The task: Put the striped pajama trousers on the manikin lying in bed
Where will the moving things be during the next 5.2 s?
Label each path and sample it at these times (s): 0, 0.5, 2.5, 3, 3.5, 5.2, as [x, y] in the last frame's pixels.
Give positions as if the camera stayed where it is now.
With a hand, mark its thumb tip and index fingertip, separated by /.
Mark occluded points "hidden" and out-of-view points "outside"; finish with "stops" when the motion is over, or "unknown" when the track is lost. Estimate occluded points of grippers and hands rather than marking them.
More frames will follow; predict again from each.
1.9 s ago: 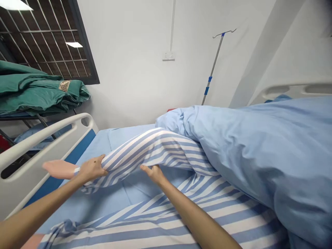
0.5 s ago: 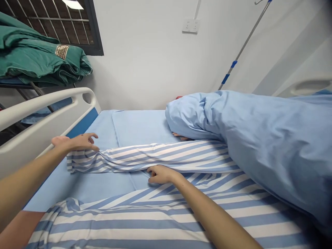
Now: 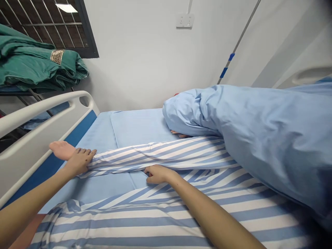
manikin leg in striped pajama trousers: [148, 156] [140, 157] stops
manikin leg in striped pajama trousers: [161, 223] [161, 223] [160, 227] [163, 232] [166, 236] [177, 209]
left hand: [87, 166]/[96, 153] [88, 235]/[106, 191] [63, 240]/[86, 203] [20, 243]/[60, 205] [8, 245]/[55, 202] outside/[81, 196]

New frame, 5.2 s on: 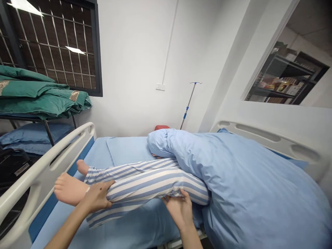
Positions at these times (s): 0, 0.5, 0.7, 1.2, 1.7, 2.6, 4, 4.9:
manikin leg in striped pajama trousers: [156, 184] [151, 194] [153, 194] [174, 180] [174, 183] [149, 207] [168, 191] [148, 202]
right hand: [181, 188]/[177, 185] [170, 210]/[166, 204] [178, 208]/[171, 201] [204, 193]/[194, 186] [200, 195]/[191, 188] [166, 218]/[165, 218] [193, 199]/[186, 194] [158, 212]/[158, 210]

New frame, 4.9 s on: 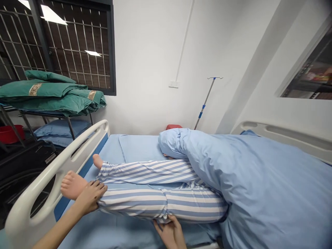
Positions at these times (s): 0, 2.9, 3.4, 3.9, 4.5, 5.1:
manikin leg in striped pajama trousers: [158, 203] [154, 207] [158, 209] stops
left hand: [98, 200]/[107, 191] [110, 211]/[111, 202] [107, 210]/[111, 201] [108, 213]/[112, 200] [107, 211]/[114, 196] [102, 223]/[109, 219]

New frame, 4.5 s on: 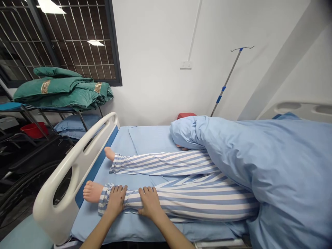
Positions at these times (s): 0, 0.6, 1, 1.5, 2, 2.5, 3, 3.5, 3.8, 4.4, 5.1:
left hand: [121, 202]/[126, 188] [117, 213]/[124, 208] [107, 221]/[115, 220] [112, 224]/[119, 222] [114, 198]/[121, 189] [112, 207]/[124, 192] [125, 197]/[129, 187] [124, 194]/[128, 191] [127, 186]/[129, 185] [128, 186]/[127, 188] [127, 188]/[127, 189]

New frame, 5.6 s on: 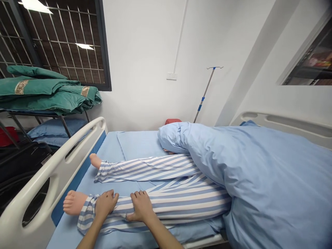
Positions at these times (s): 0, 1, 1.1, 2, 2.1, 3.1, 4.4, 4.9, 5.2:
manikin leg in striped pajama trousers: [146, 168] [146, 168] [146, 168] [149, 174] [149, 174] [145, 172] stops
left hand: [115, 196]/[114, 197] [114, 194]/[114, 198] [114, 194]/[114, 198] [114, 195]/[114, 198] [114, 196]/[114, 199] [117, 172]/[117, 171] [124, 164]/[123, 168] [128, 161]/[131, 165] [128, 161]/[131, 165]
right hand: [128, 219]/[133, 199] [116, 171]/[117, 175] [114, 166]/[116, 167] [113, 183]/[111, 176] [113, 184]/[111, 177] [117, 164]/[117, 169] [126, 161]/[127, 168] [131, 157]/[132, 164] [129, 157]/[131, 163]

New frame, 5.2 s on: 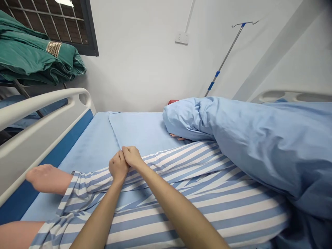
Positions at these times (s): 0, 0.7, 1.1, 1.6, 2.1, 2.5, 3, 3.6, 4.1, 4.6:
left hand: [121, 151]/[126, 158] [137, 135]/[135, 144] [136, 148]/[137, 156] [142, 149]/[142, 157] [151, 145]/[153, 151] [150, 145]/[153, 151] [157, 140]/[158, 147] [160, 142]/[163, 148] [165, 144]/[165, 151] [173, 138]/[175, 144]
right hand: [123, 146]/[126, 155] [141, 143]/[138, 152] [140, 142]/[141, 151] [147, 146]/[145, 153] [158, 141]/[157, 149] [154, 139]/[156, 146] [161, 138]/[162, 146] [165, 135]/[166, 143] [170, 137]/[170, 146] [176, 133]/[178, 141]

